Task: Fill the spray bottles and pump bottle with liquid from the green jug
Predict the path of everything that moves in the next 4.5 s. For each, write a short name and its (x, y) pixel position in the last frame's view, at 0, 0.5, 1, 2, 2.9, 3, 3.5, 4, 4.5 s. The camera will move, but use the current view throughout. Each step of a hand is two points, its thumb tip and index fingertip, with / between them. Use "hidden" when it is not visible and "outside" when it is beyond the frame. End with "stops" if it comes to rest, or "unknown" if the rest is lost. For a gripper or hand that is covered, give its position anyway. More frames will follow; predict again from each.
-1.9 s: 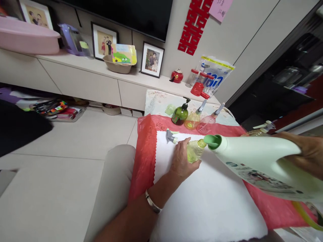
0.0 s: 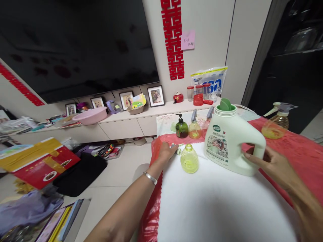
grey and pale green spray head: hidden (176, 150) (167, 141) (158, 110) (189, 136) (189, 136) (187, 138) stops
right hand: (245, 154)/(246, 147) (244, 154)/(245, 147) (245, 154)/(245, 148) (247, 155)/(246, 147) (282, 148)/(286, 136) (288, 148)/(293, 136) (206, 166)/(200, 155) (200, 173)/(194, 152) (200, 174)/(195, 153)

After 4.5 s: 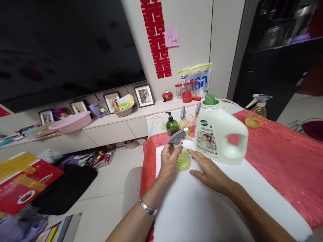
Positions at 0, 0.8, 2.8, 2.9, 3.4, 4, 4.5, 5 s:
yellow spray bottle: (183, 159) (190, 166) (186, 166) (183, 167) (188, 178) (189, 171) (193, 160) (195, 177)
grey and pale green spray head: (178, 137) (185, 146) (162, 135) (165, 137) (172, 136) (174, 138) (192, 127) (206, 153)
left hand: (182, 145)/(179, 140) (187, 153)/(188, 149) (169, 139)/(173, 143) (173, 141)/(173, 141) (177, 143)/(181, 144) (181, 146)/(186, 147) (179, 155)/(189, 148) (178, 160)/(198, 162)
right hand: (193, 170)/(186, 150) (184, 171)/(182, 154) (182, 182)/(184, 149) (184, 181)/(186, 149) (196, 195)/(178, 159) (187, 190)/(183, 149) (186, 175)/(197, 142) (198, 200)/(187, 151)

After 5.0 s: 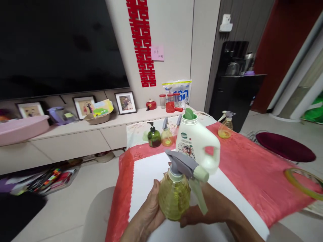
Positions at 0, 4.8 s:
yellow spray bottle: (174, 196) (237, 134)
grey and pale green spray head: (186, 167) (242, 118)
pink spray bottle: (176, 133) (164, 136)
grey and pink spray head: (179, 120) (127, 91)
left hand: (157, 177)/(178, 177) (144, 108)/(137, 98)

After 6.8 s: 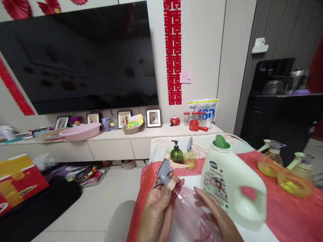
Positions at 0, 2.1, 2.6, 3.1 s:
pink spray bottle: (194, 215) (188, 206) (186, 203) (188, 202)
grey and pink spray head: (166, 173) (164, 187) stops
left hand: (169, 187)/(170, 176) (195, 210)/(186, 189) (194, 213)/(181, 184) (195, 215)/(181, 185)
right hand: (194, 233)/(191, 192) (215, 218)/(211, 191) (249, 188)/(253, 170) (246, 189)/(254, 195)

